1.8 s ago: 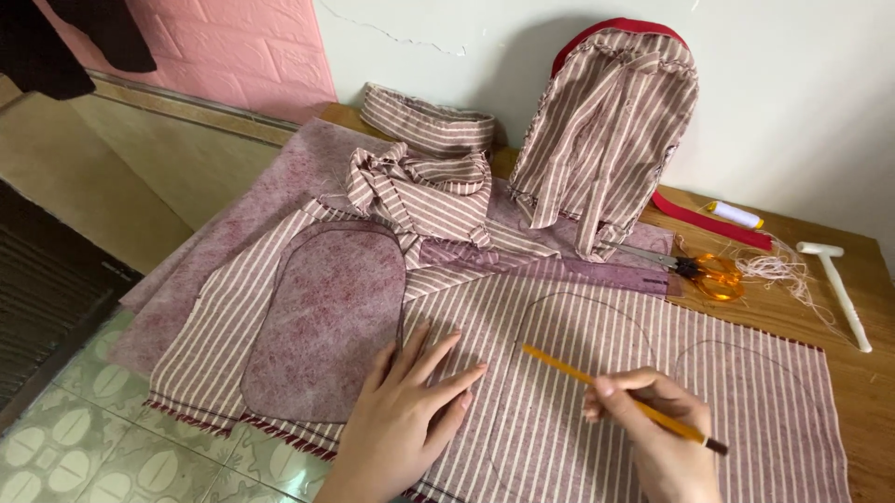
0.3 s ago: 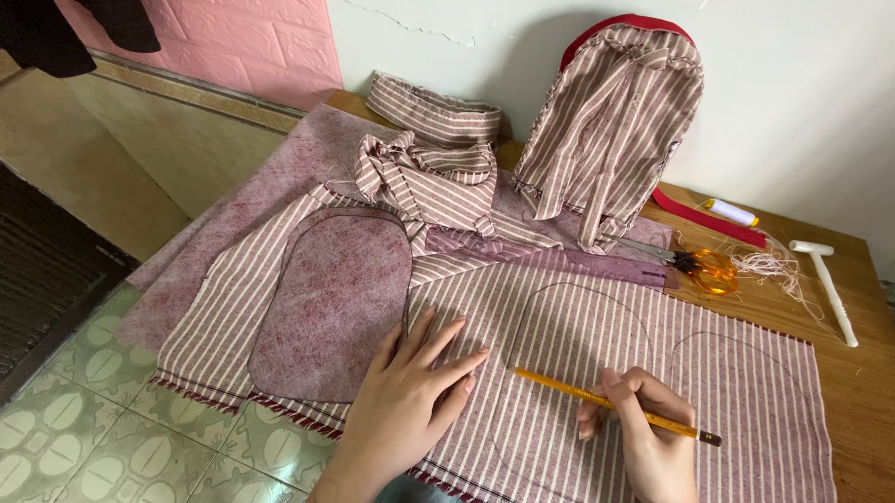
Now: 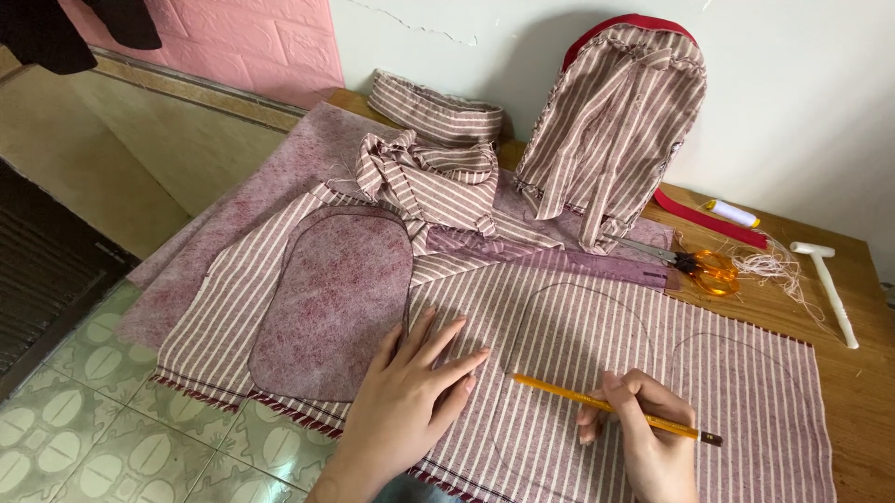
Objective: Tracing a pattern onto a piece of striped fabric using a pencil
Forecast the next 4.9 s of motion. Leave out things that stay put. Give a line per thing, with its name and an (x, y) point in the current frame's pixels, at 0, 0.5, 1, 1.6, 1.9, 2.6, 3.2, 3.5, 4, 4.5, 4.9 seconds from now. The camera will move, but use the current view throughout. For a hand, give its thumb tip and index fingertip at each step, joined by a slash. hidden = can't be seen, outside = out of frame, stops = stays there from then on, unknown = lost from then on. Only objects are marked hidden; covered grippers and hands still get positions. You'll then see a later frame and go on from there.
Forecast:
yellow pencil: (615, 408) (618, 412) (616, 415) (612, 420) (616, 416) (614, 421) (609, 433) (607, 435) (608, 435) (694, 400) outside
right hand: (605, 374)/(599, 416) (609, 380)/(594, 416) (606, 380)/(597, 424) (602, 387)/(604, 434) (605, 383)/(600, 426) (603, 387)/(596, 431) (593, 402)/(593, 446) (592, 402)/(591, 447) (593, 403)/(594, 447) (744, 386)/(660, 375) (765, 462)/outside

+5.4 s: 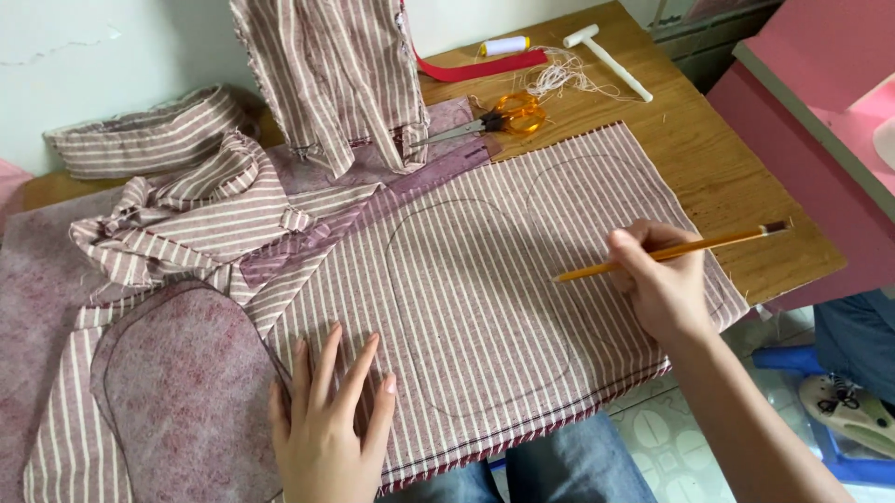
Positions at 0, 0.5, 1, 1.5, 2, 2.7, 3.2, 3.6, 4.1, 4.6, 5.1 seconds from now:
yellow pencil: (671, 251) (660, 253) (657, 257) (659, 260) (667, 265) (664, 269) stops
right hand: (610, 238)/(626, 264) (588, 235)/(615, 270) (585, 241)/(611, 275) (591, 250)/(609, 277) (597, 246)/(627, 287) (598, 255)/(607, 287) (597, 266)/(620, 297) (599, 264)/(615, 294) (593, 277)/(621, 305) (594, 276)/(614, 301) (598, 271)/(621, 300)

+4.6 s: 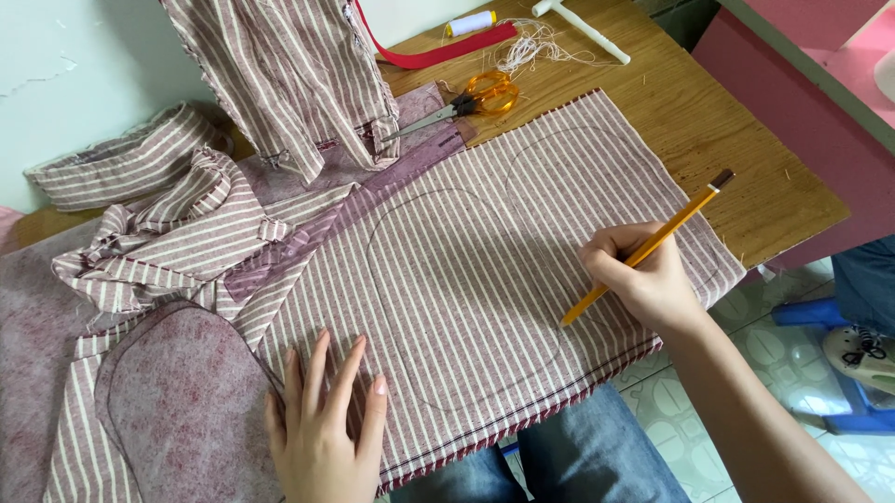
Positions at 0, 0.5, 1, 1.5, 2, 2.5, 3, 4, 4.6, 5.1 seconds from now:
yellow pencil: (646, 250) (648, 248) (649, 246) (657, 238) (652, 237) (655, 232) (608, 164) (555, 137) stops
right hand: (580, 256)/(603, 279) (582, 251)/(608, 279) (581, 248)/(608, 274) (588, 235)/(603, 262) (582, 227)/(598, 262) (585, 207)/(600, 251) (567, 130)/(530, 177) (481, 179)/(504, 189) (458, 175)/(496, 183) (468, 167)/(504, 184)

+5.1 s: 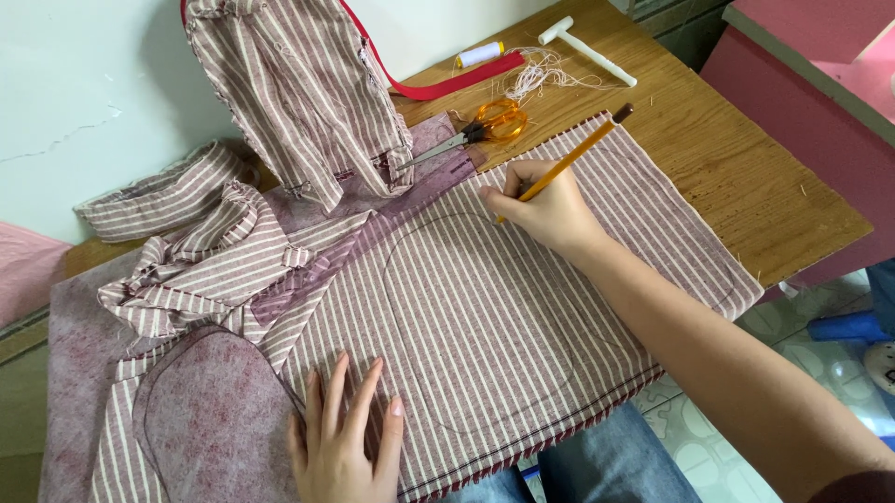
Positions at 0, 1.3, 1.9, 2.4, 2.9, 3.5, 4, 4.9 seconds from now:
yellow pencil: (564, 165) (588, 172) (581, 178) (577, 177) (617, 195) (607, 199) (605, 199) (624, 221)
right hand: (479, 192)/(514, 208) (502, 198)/(532, 223) (509, 218)/(538, 229) (511, 223)/(545, 232) (531, 211)/(548, 239) (529, 215)/(559, 241) (531, 224)/(548, 248) (541, 230)/(555, 263)

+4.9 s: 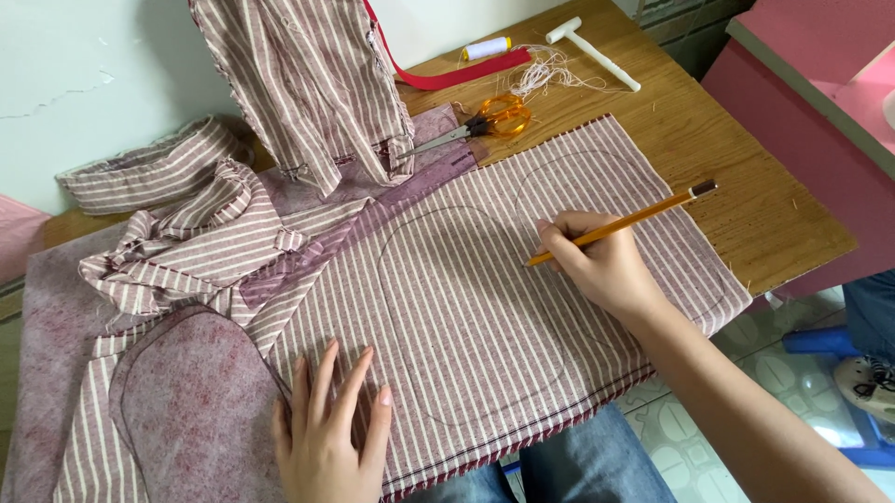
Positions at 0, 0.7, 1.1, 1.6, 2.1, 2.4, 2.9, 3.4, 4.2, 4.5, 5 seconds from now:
yellow pencil: (621, 224) (618, 224) (618, 222) (642, 239) (634, 242) (633, 242) (648, 251) (644, 257) (651, 259) (677, 289) (667, 292)
right hand: (538, 228)/(550, 261) (542, 243)/(557, 269) (545, 248)/(551, 272) (555, 246)/(577, 275) (553, 255)/(583, 281) (554, 253)/(593, 278) (562, 265)/(591, 293) (557, 269)/(587, 298) (574, 291)/(572, 306) (576, 293)/(606, 327) (570, 302)/(611, 330)

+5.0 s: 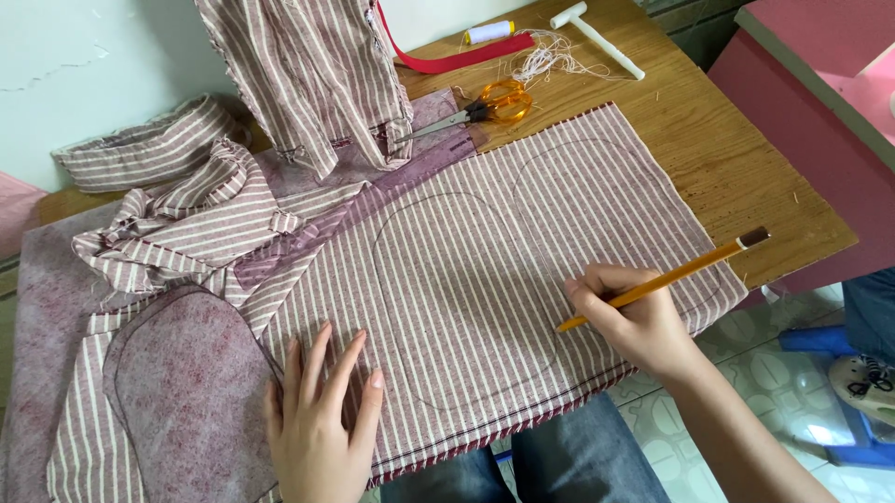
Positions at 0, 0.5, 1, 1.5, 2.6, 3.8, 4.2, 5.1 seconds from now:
yellow pencil: (663, 281) (663, 284) (704, 276) (652, 431) (538, 465) (578, 457) (599, 455) (667, 427)
left hand: (382, 379)/(366, 336) (381, 380)/(365, 337) (381, 380)/(364, 337) (411, 402)/(368, 335) (435, 432)/(379, 345) stops
right hand: (566, 289)/(605, 318) (566, 289)/(605, 320) (636, 243)/(605, 282) (575, 393)/(556, 380) (495, 438)/(498, 443) (528, 420)/(531, 425) (545, 414)/(548, 414) (578, 372)/(588, 374)

